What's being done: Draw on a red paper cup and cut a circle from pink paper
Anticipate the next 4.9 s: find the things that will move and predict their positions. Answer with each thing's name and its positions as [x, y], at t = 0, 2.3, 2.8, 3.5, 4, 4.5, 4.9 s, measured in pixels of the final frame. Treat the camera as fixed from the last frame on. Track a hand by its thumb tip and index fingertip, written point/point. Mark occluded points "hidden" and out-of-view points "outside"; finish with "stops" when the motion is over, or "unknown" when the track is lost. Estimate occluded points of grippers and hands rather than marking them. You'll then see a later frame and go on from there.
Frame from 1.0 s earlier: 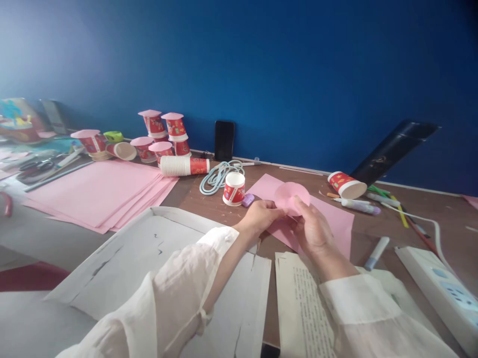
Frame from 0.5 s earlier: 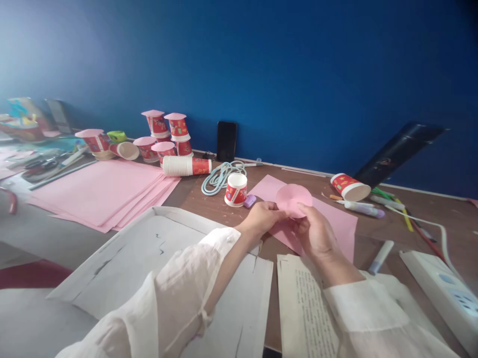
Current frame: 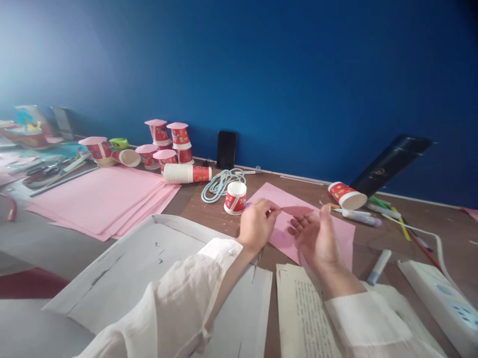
pink paper circle: [296, 210] [286, 203] [290, 206] [294, 198] [225, 134] [213, 171] [219, 171]
left hand: [280, 209]/[280, 213] [279, 204]/[273, 210] [282, 207]/[276, 212] [287, 202]/[275, 205] [220, 152]/[211, 155] [211, 183]/[208, 183] [219, 182]/[214, 183]
right hand: [326, 204]/[301, 211] [305, 211]/[300, 207] unknown

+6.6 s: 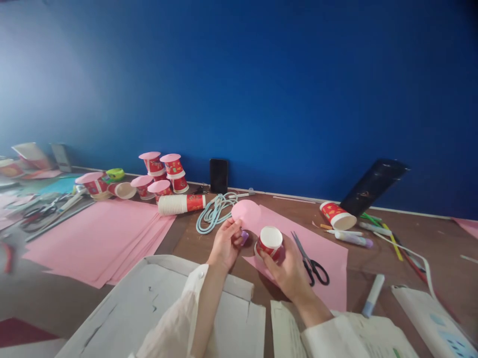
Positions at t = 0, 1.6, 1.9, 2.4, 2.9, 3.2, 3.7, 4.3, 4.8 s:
pink paper circle: [246, 214] [267, 231] [250, 213] [261, 222] [267, 229] [269, 232] [269, 235] stops
red paper cup: [270, 246] [261, 252] stops
left hand: [242, 219]/[238, 223] [256, 229]/[249, 236] [241, 221]/[238, 227] [251, 225]/[247, 232] [256, 227]/[248, 236] stops
right hand: [263, 249]/[271, 234] [294, 240]/[286, 238] [295, 238]/[287, 238] [294, 237]/[288, 238] [293, 238]/[286, 237] [291, 237]/[288, 245] [285, 237]/[285, 247] [279, 239]/[283, 250] [277, 238]/[284, 252]

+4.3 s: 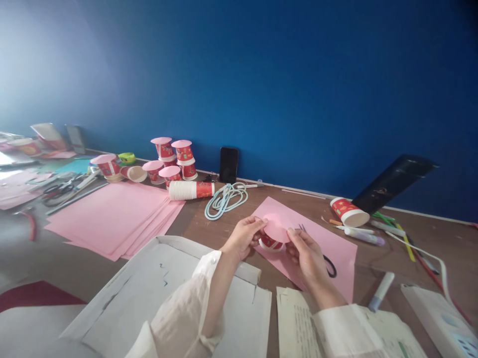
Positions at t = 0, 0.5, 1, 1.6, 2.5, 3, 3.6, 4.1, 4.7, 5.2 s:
left hand: [270, 219]/[259, 227] [269, 217]/[260, 227] [272, 220]/[261, 227] [271, 222]/[262, 228] [261, 212]/[261, 207] [272, 223]/[276, 213] [271, 223]/[276, 215] [270, 224]/[273, 213] [270, 226]/[275, 217] [271, 227]/[276, 217]
right hand: [289, 229]/[291, 241] [287, 229]/[293, 243] [286, 229]/[294, 244] [285, 230]/[292, 243] [301, 228]/[302, 216] [279, 227]/[276, 214] [274, 226]/[276, 215] [283, 231]/[287, 212] [279, 231]/[282, 216] [278, 230]/[280, 215]

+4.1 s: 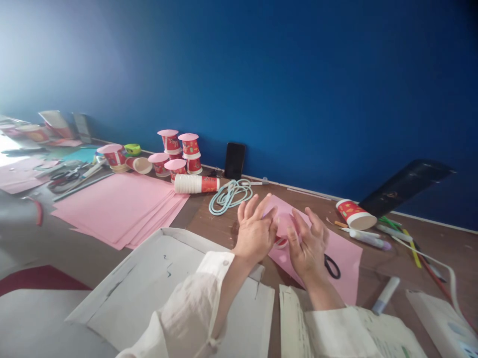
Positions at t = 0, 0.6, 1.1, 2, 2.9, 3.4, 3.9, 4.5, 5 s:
left hand: [276, 221]/[280, 211] [277, 223]/[281, 215] [278, 224]/[283, 215] [280, 225]/[271, 199] [281, 230]/[272, 202] [282, 229]/[278, 206] [276, 231]/[280, 211] [276, 231]/[282, 210] [286, 249]/[265, 204]
right hand: [289, 229]/[294, 211] [286, 229]/[289, 215] [284, 228]/[286, 213] [301, 230]/[311, 210] [291, 229]/[304, 211] [290, 235]/[306, 211] [286, 234]/[294, 213] [283, 232]/[291, 215] [317, 232]/[327, 214]

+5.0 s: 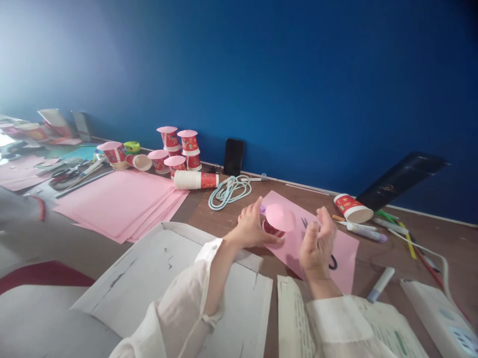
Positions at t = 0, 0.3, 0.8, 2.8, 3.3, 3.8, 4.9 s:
pink paper circle: [280, 216] [284, 218] [278, 210] hidden hidden [149, 134] [149, 134]
red paper cup: [273, 229] [275, 230] [269, 225] hidden hidden [154, 145] [154, 145]
left hand: [284, 241]/[264, 199] [285, 236]/[272, 212] [276, 227]/[269, 196] unknown
right hand: [314, 224]/[324, 207] [312, 223]/[317, 209] [311, 223]/[312, 210] [279, 223]/[282, 220] [279, 223]/[283, 219] [279, 223]/[283, 219] [279, 223]/[280, 222]

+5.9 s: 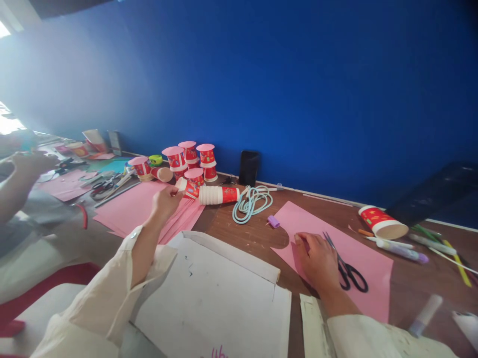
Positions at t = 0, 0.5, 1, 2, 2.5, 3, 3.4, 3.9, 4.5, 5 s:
red paper cup: hidden [270, 203] [282, 206] [268, 195] [281, 203] [301, 222] [311, 228] [323, 229] [301, 229] [260, 209]
right hand: [298, 239]/[297, 238] [305, 237]/[304, 233] [307, 240]/[305, 231] [305, 240]/[303, 231] [307, 237]/[305, 229] [300, 238]/[308, 222] [298, 236]/[310, 230] [307, 234]/[321, 227] [290, 238]/[303, 226] [325, 234]/[333, 226]

